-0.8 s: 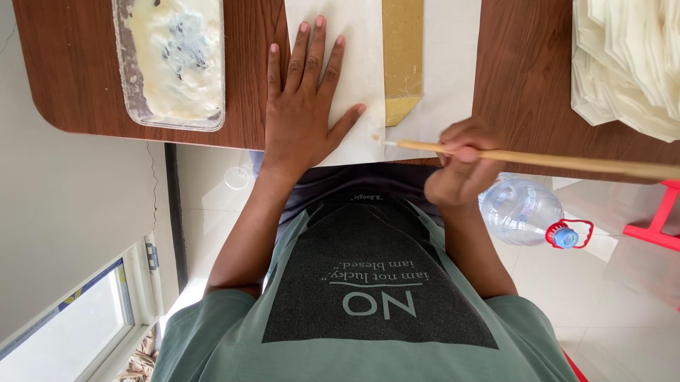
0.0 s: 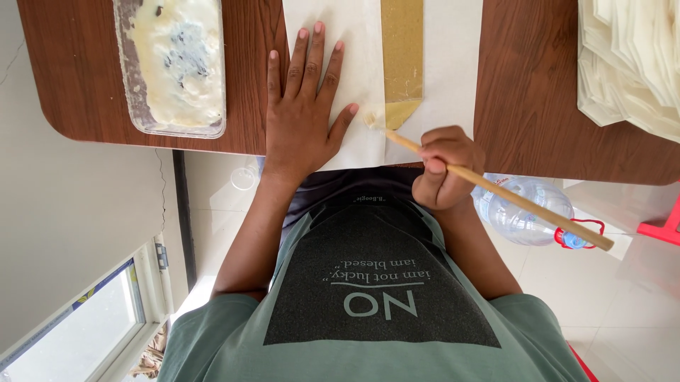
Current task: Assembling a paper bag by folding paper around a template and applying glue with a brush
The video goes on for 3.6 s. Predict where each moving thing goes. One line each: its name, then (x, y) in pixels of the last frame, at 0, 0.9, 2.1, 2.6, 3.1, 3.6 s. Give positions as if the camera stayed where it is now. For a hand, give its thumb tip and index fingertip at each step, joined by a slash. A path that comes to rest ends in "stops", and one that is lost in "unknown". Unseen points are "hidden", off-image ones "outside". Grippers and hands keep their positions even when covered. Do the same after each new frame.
long wooden glue brush: (491, 186) (486, 167) (503, 165) (434, 123) (186, 68) (168, 46)
left hand: (358, 100)/(341, 42) (347, 95)/(341, 45) (348, 92)/(341, 41) (339, 150)/(329, 108) (137, 124)/(122, 124) (141, 96)/(111, 88)
right hand: (434, 161)/(427, 150) (432, 139)/(422, 127) (439, 162)/(425, 159) (378, 130)/(404, 120) (240, 9)/outside outside

